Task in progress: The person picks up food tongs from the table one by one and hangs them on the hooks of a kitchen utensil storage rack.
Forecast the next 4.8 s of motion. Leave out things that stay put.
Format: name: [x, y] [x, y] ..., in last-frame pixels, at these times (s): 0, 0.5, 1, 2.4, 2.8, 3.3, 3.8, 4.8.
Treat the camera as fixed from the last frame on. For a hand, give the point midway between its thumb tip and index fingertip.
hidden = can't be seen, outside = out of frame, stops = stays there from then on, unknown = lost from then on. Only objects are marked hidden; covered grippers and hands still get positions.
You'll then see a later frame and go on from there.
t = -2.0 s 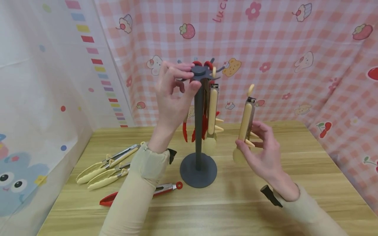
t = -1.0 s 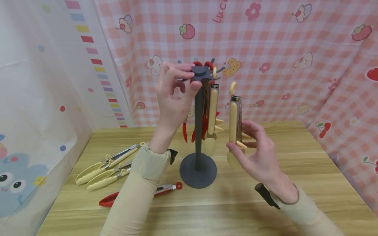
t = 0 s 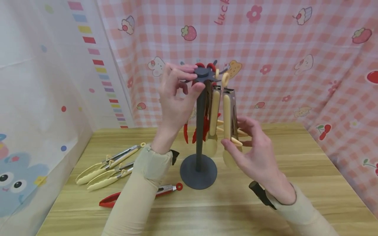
yellow food tongs: [229, 119] [224, 119] [224, 120] [215, 120] stops
right hand: [227, 130] [223, 131] [223, 132] [212, 126] [210, 125] [210, 124] [212, 123] [221, 116]

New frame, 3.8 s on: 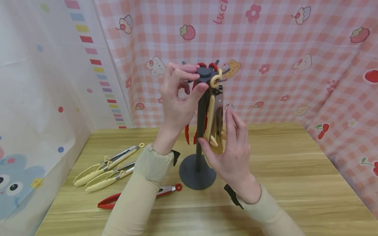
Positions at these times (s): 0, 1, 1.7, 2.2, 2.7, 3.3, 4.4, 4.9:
left hand: [201, 82] [200, 84] [189, 83] [178, 96] [166, 116] [161, 148] [166, 188] [161, 188]
right hand: [212, 123] [221, 116] [223, 97] [214, 85] [205, 80] stops

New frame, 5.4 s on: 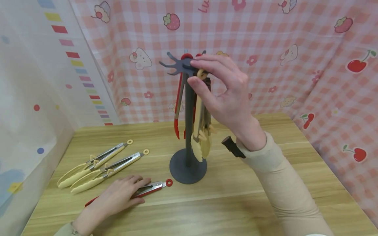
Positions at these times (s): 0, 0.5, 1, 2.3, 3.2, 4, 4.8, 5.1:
red food tongs: [141, 191] [141, 191] [141, 190] [130, 170] [130, 161] [135, 146] [141, 131] [143, 128]
left hand: [150, 186] [150, 187] [148, 185] [138, 165] [139, 153] [142, 139] [147, 122] [149, 120]

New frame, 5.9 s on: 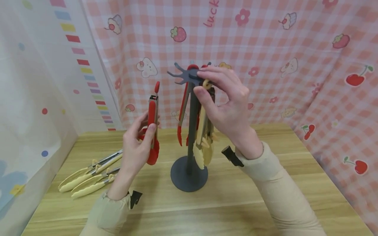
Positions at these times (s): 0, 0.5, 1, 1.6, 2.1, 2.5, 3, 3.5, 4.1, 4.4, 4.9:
red food tongs: [153, 124] [155, 118] [158, 114] [159, 112] [162, 111] [164, 109] [166, 108] [168, 107] [170, 107] stops
left hand: [156, 117] [158, 111] [160, 107] [162, 105] [164, 103] [166, 102] [168, 100] [170, 100] [172, 100] stops

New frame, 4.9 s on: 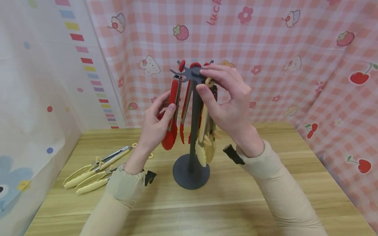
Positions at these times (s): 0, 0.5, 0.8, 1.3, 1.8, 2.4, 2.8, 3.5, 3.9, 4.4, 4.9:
red food tongs: [174, 106] [175, 107] [175, 108] [175, 109] [176, 110] [179, 111] stops
left hand: [175, 99] [177, 100] [177, 101] [177, 102] [178, 104] [180, 104] stops

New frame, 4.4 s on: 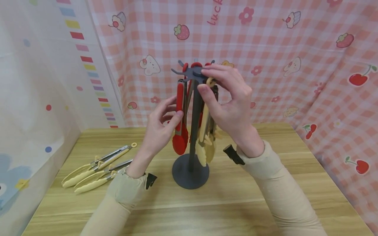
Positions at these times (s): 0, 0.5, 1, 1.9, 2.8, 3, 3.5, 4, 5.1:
left hand: [180, 105] [180, 106] [178, 108] [169, 115] [157, 131] [152, 135] [146, 142] [143, 146] [138, 148]
right hand: [199, 81] [199, 81] [198, 80] [203, 73] [201, 75] [202, 76] [201, 77] [200, 76] [195, 75]

